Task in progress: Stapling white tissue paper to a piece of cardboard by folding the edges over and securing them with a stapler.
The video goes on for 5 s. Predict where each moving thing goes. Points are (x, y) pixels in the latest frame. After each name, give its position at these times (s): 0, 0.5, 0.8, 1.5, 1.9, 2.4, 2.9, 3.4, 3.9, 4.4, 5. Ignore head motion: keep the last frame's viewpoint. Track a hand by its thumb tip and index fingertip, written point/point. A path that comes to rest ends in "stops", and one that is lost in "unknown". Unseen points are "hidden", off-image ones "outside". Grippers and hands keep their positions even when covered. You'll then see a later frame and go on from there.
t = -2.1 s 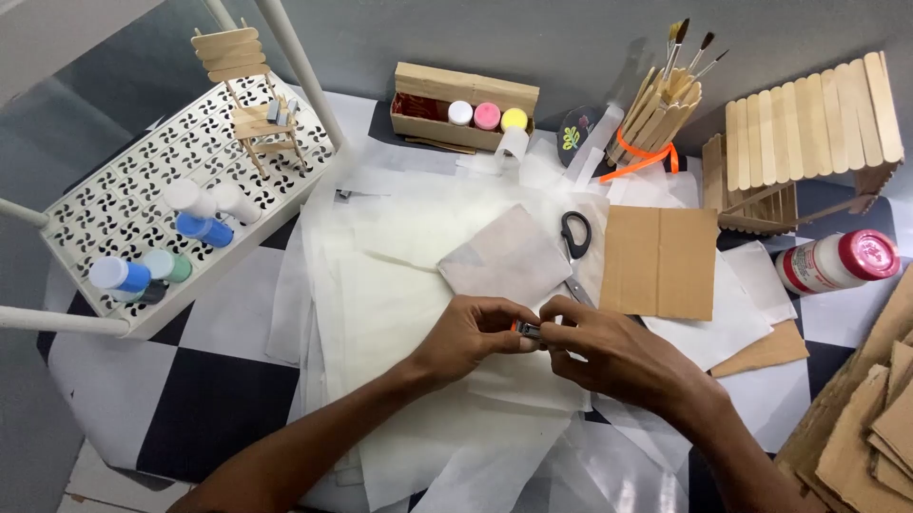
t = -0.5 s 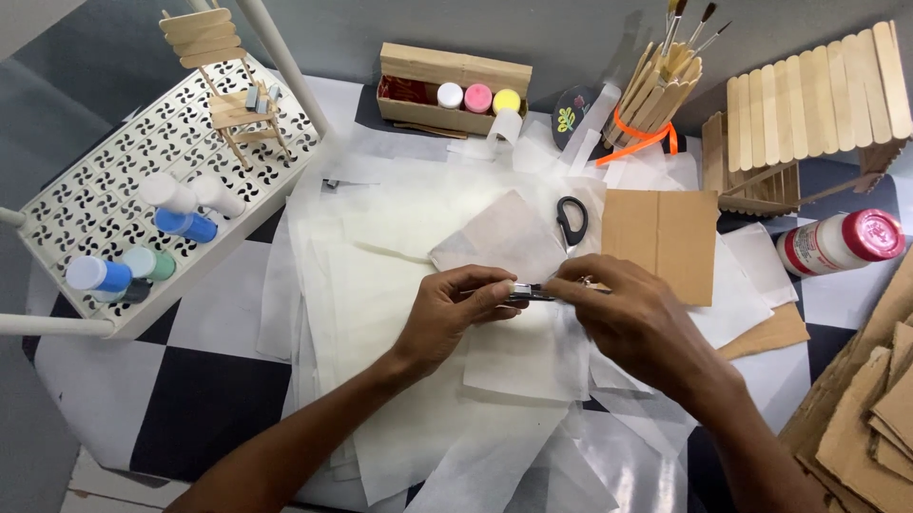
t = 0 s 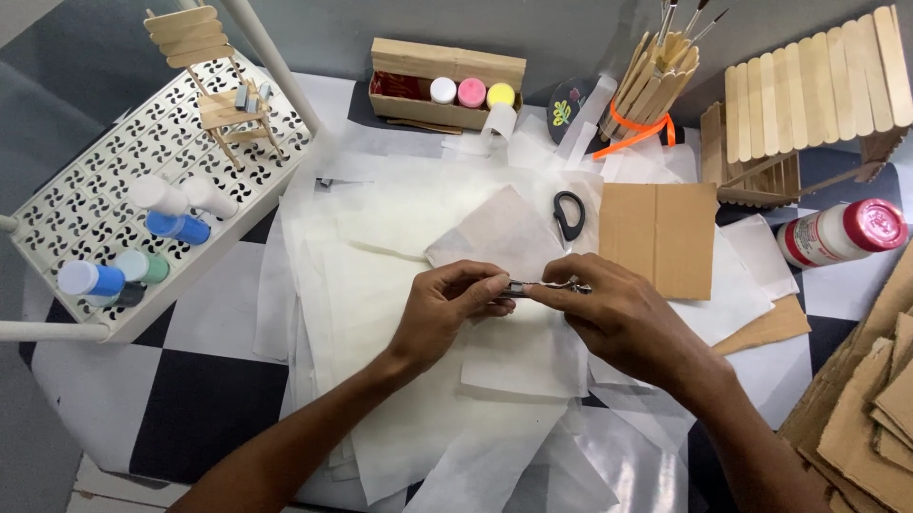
small strip of staples: hidden hidden hidden hidden hidden hidden hidden (571, 330) hidden hidden (547, 330)
left hand: (500, 280)/(509, 273) (500, 283)/(508, 278) (513, 297)/(516, 289) (520, 311)/(523, 296) (502, 287)/(507, 281) (503, 289)/(507, 282) (507, 292)/(509, 286) (496, 286)/(505, 279) (486, 274)/(496, 267) (484, 271)/(498, 266) (468, 264)/(485, 260)
right hand: (567, 301)/(532, 295) (570, 300)/(544, 297) (550, 300)/(554, 300) (554, 301)/(553, 293) (559, 302)/(528, 298) (556, 304)/(539, 301) (553, 300)/(553, 297) (572, 335)/(568, 320) (551, 332)/(533, 328) (548, 338)/(534, 328) (586, 301)/(581, 265)

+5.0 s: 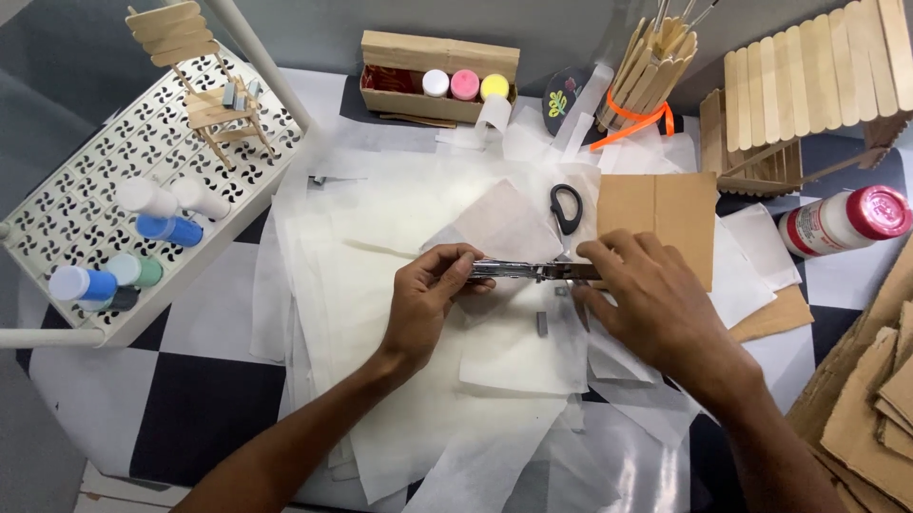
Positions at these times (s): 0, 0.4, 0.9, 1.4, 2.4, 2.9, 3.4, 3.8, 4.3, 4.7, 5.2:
metal stapler with orange tips: (542, 271) (542, 276) (542, 274) (539, 257) (528, 241) (531, 254) (553, 255) (556, 283) (551, 295) (544, 299) (542, 304)
square wrapped in white tissue paper: (492, 229) (492, 229) (492, 229) (492, 254) (483, 248) (484, 251) (484, 252) (483, 235) stops
left hand: (463, 258)/(481, 254) (479, 269)/(495, 258) (492, 281)/(508, 259) (462, 253)/(470, 238) (472, 263)/(479, 242) (472, 264)/(479, 243) (474, 263)/(480, 243) (490, 269)/(497, 240) (485, 267)/(501, 265) stops
right hand: (584, 293)/(578, 257) (565, 309)/(566, 300) (552, 286)/(541, 262) (542, 277)/(543, 251) (537, 270)/(536, 250) (539, 273)/(535, 249) (563, 269)/(545, 243) (565, 276)/(531, 278) (555, 291)/(521, 296) (555, 302)/(530, 303) (560, 323)/(535, 314)

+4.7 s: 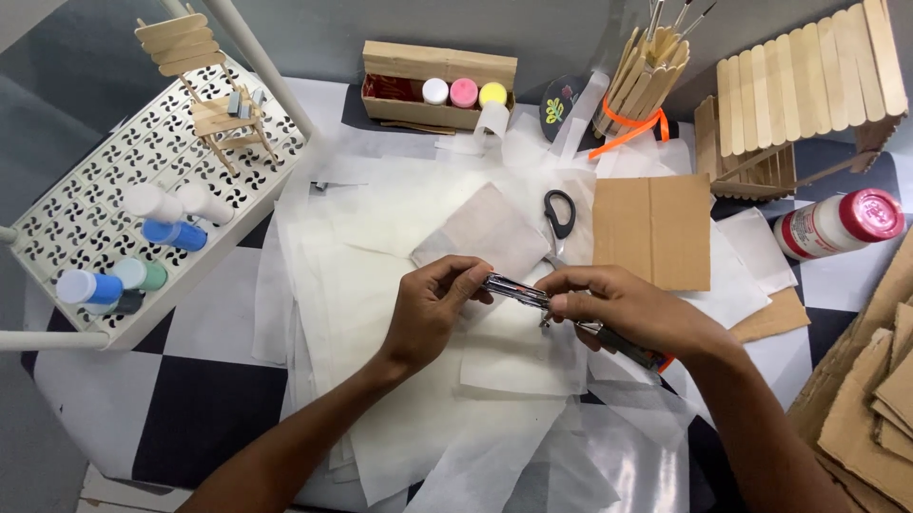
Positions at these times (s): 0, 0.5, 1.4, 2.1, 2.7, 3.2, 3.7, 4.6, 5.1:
left hand: (481, 267)/(495, 271) (479, 268)/(495, 270) (480, 275)/(495, 264) (480, 288)/(496, 281) (480, 296)/(495, 286) (483, 283)/(495, 276) (489, 289)/(503, 281) (488, 281)/(494, 268) (495, 287)/(502, 276)
right hand: (552, 302)/(528, 304) (557, 323)/(533, 314) (570, 321)/(534, 302) (591, 337)/(534, 315) (589, 346)/(532, 308) (565, 331)/(537, 304) (551, 306)/(554, 323) (588, 284)/(577, 300) (556, 326)/(538, 282)

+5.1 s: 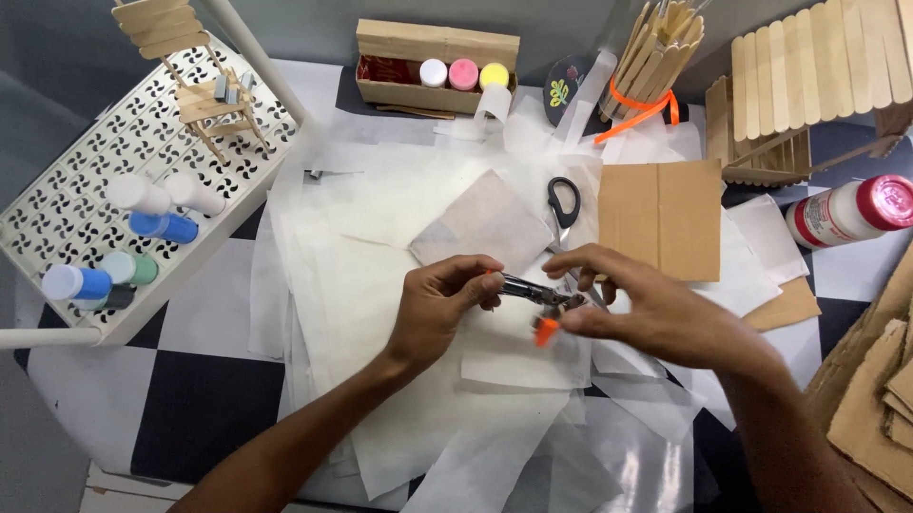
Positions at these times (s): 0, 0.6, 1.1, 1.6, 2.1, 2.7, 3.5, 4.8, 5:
metal stapler with orange tips: (544, 298) (545, 297) (543, 289) (539, 295) (535, 297) (530, 285) (526, 306) (557, 280) (541, 281)
left hand: (497, 281)/(504, 269) (524, 322)/(517, 273) (530, 330)/(518, 253) (522, 321)/(517, 268) (521, 320)/(516, 274) (496, 283)/(504, 257) (526, 321)/(528, 297) (509, 294)/(515, 271) (509, 292)/(518, 274)
right hand: (561, 322)/(542, 275) (527, 330)/(525, 300) (530, 313)/(523, 278) (533, 320)/(530, 291) (528, 321)/(523, 286) (537, 302)/(523, 275) (537, 318)/(536, 302) (595, 278)/(592, 249) (555, 306)/(525, 289)

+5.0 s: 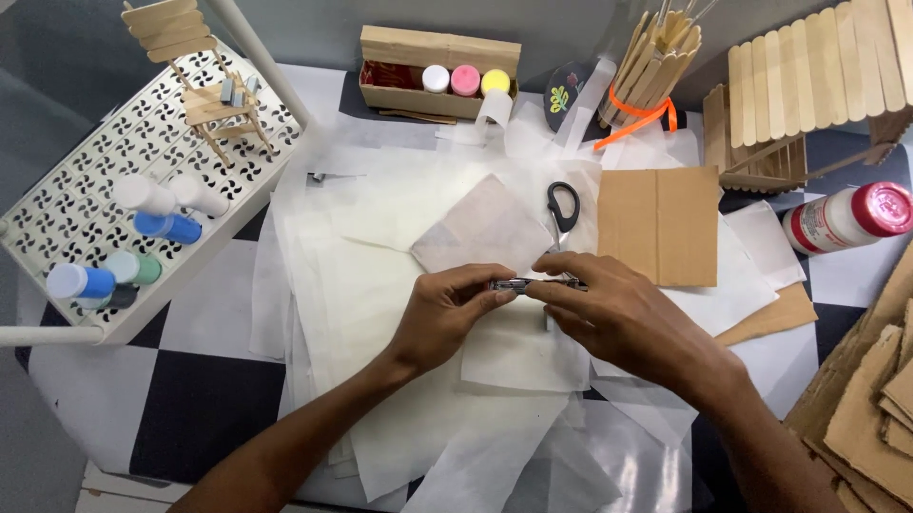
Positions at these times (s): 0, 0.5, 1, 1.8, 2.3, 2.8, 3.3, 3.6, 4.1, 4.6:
metal stapler with orange tips: (542, 285) (529, 294) (538, 279) (565, 280) (558, 280) (531, 279) (531, 278) (532, 280) (543, 276) (557, 278)
small strip of staples: (549, 322) (549, 322) (549, 322) hidden hidden (525, 278) (519, 279) (521, 279) (517, 275) (503, 278)
left hand: (510, 295)/(519, 278) (510, 302)/(521, 279) (496, 287)/(504, 267) (494, 286)/(504, 266) (501, 287)/(509, 265) (494, 285)/(504, 266) (491, 287)/(502, 267) (491, 286)/(500, 266) (496, 283)/(506, 262) (505, 290)/(511, 264)
right hand: (555, 309)/(526, 292) (549, 310)/(541, 308) (570, 290)/(565, 294) (546, 329)/(549, 318) (533, 297)/(515, 292) (559, 283)/(539, 277) (560, 289)/(538, 281) (560, 291)/(541, 285) (575, 290)/(557, 288) (550, 301)/(524, 291)

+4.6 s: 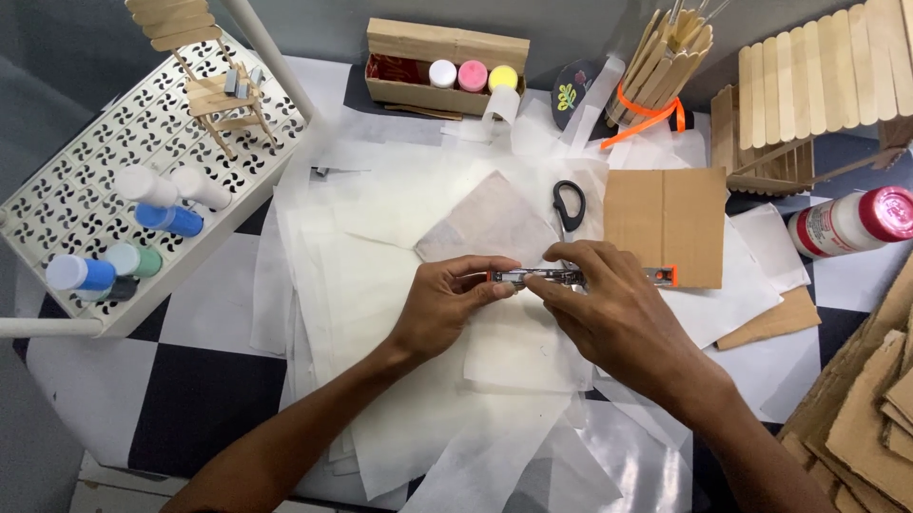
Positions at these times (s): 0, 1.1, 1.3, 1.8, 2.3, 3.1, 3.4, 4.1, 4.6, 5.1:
metal stapler with orange tips: (564, 276) (571, 262) (568, 265) (546, 289) (553, 289) (542, 294) (542, 297) (542, 311) (559, 312) (574, 300)
left hand: (511, 288)/(517, 262) (505, 281)/(510, 258) (508, 284)/(513, 263) (519, 302)/(525, 271) (519, 307)/(528, 276) (514, 286)/(509, 255) (519, 294)/(518, 262) (527, 331)/(542, 269) (489, 267)/(494, 239) (487, 263)/(496, 245)
right hand: (556, 299)/(530, 289) (615, 256)/(634, 207) (584, 268)/(609, 217) (541, 297)/(555, 276) (549, 289)/(552, 272) (537, 306)/(527, 281) (534, 312)/(531, 288) (547, 327)/(526, 276) (549, 294)/(555, 333) (561, 270)/(563, 313)

